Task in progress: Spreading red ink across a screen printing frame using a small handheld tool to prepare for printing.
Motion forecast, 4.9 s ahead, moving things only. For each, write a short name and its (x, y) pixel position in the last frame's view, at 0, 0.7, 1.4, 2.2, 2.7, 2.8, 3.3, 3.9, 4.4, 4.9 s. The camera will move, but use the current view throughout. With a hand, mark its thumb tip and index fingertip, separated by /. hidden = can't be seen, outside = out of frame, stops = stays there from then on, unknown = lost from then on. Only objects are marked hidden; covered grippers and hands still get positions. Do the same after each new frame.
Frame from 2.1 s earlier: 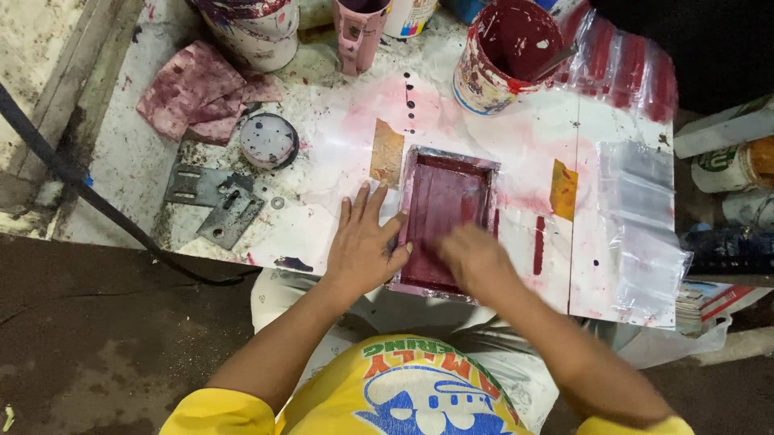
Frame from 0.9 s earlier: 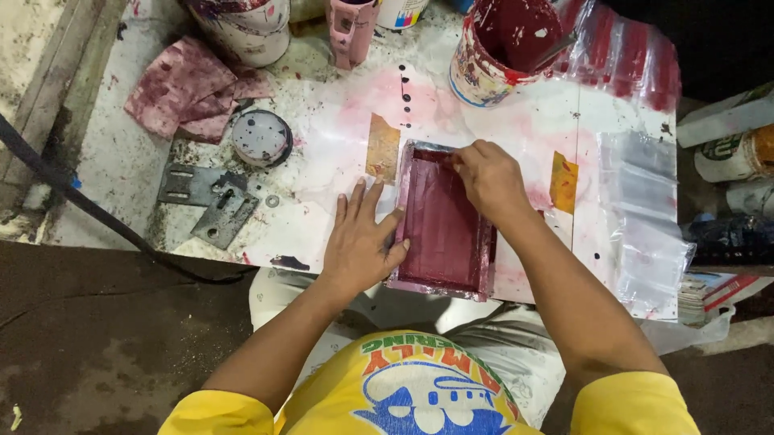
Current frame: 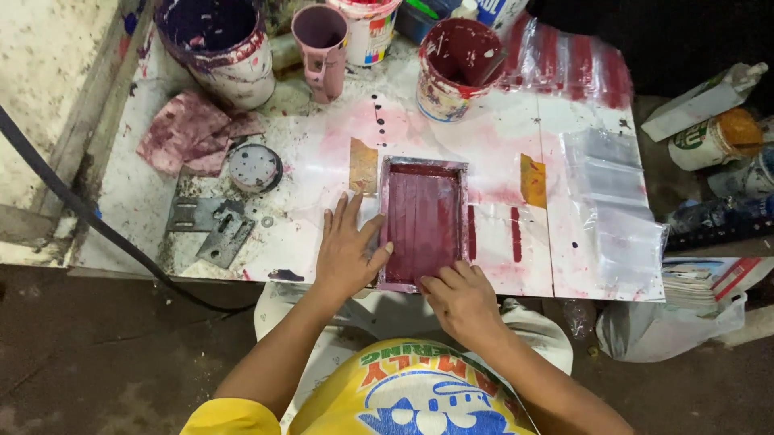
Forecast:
left hand: (393, 246)/(383, 220) (345, 292)/(329, 260) (338, 279)/(324, 247) (381, 234)/(366, 227) (391, 236)/(371, 235) (391, 236)/(370, 235) (390, 236)/(370, 235) (385, 239)/(373, 241) (383, 236)/(374, 238) (385, 234)/(374, 234)
right hand: (427, 291)/(424, 286) (510, 333)/(509, 318) (585, 295)/(580, 247) (563, 258)/(563, 205) (556, 259)/(559, 209) (558, 259)/(560, 209) (558, 262)/(560, 214) (544, 256)/(555, 208) (544, 266)/(556, 213) (540, 265)/(554, 212)

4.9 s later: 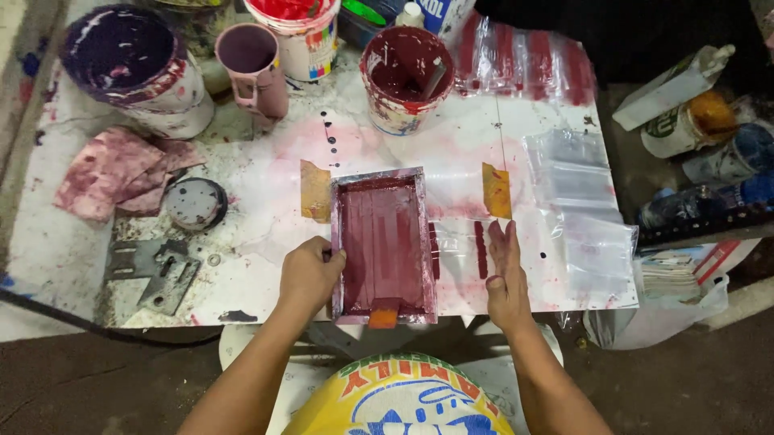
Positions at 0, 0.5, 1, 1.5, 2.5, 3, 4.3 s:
small screen printing frame with red ink: (383, 247) (382, 247) (369, 252) (334, 255) (324, 260) (322, 258) (316, 262)
left hand: (343, 259)/(334, 257) (344, 260)/(335, 258) (336, 261)/(322, 255) (294, 269)/(283, 266) (283, 275)/(272, 274) stops
right hand: (497, 285)/(514, 223) (498, 281)/(514, 223) (496, 283)/(513, 223) (520, 282)/(537, 224) (534, 265)/(531, 249) (539, 274)/(523, 256) (532, 271)/(523, 259)

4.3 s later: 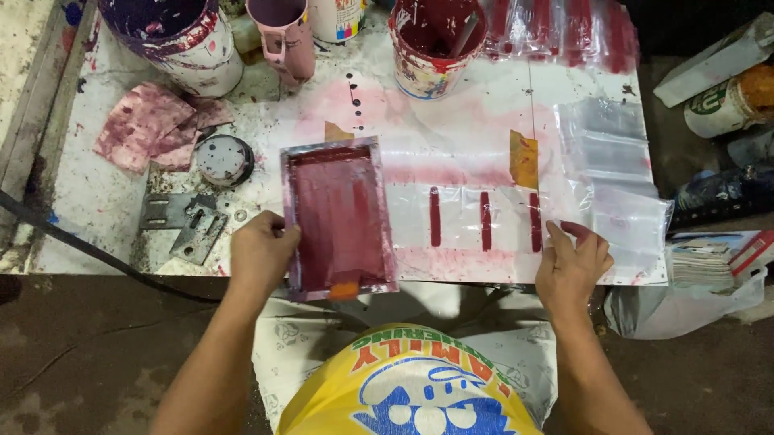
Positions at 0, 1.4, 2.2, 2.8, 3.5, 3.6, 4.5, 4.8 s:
small screen printing frame with red ink: (339, 219) (383, 217) stops
left hand: (302, 232)/(291, 231) (342, 223)/(333, 220) (346, 220)/(338, 218) stops
right hand: (556, 242)/(548, 230) (432, 292)/(432, 275) (433, 293)/(435, 273) (431, 295)/(435, 271) (432, 295)/(435, 271) (431, 296)/(435, 272) (431, 297)/(434, 271) (548, 258)/(546, 232)

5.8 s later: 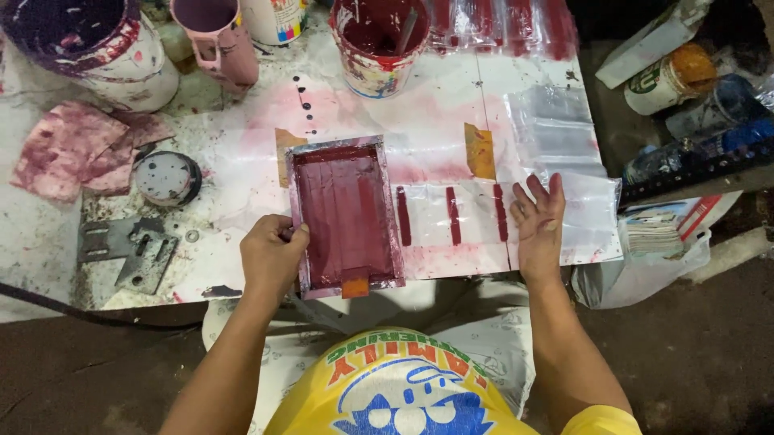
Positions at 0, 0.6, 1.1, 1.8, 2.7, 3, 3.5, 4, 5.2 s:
right hand: (559, 224)/(560, 177) (426, 288)/(416, 264) (410, 299)/(403, 275) stops

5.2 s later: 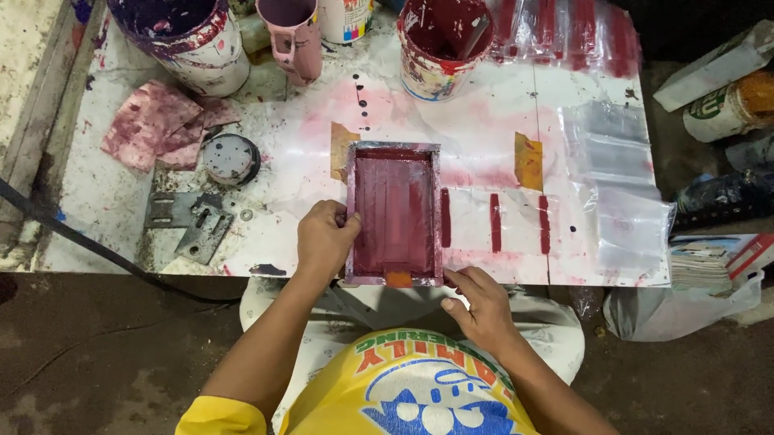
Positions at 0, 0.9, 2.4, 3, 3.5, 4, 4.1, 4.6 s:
left hand: (355, 218)/(346, 217) (356, 217)/(347, 216) (358, 214)/(347, 217) (361, 216)/(349, 196) (359, 216)/(349, 200) (372, 276)/(352, 204) (368, 287)/(351, 207) (369, 286)/(356, 205)
right hand: (443, 297)/(441, 274) (442, 297)/(442, 273) (443, 294)/(445, 269) (439, 293)/(441, 272) (429, 292)/(438, 273) (425, 290)/(437, 272) (427, 292)/(438, 274) (429, 284)/(438, 275)

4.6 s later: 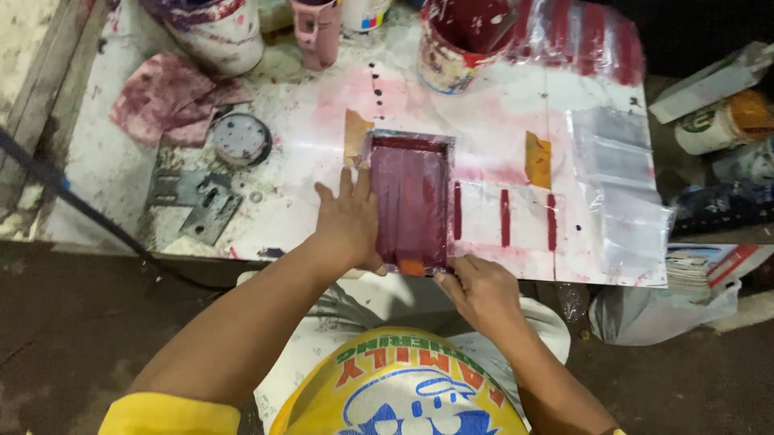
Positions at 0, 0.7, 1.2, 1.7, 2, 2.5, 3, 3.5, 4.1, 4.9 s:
small orange squeegee: (411, 265) (408, 257) (416, 181) (389, 144) (388, 147) (380, 236) (412, 145) (400, 258) (387, 147) (415, 144)
right hand: (439, 276)/(447, 268) (412, 261)/(412, 254) (423, 186)/(423, 181) (397, 147)/(400, 145) (394, 147)/(396, 148) (387, 240)/(391, 242) (419, 151)/(418, 145) (408, 258)/(408, 255) (389, 150)/(391, 146) (424, 147)/(424, 141)

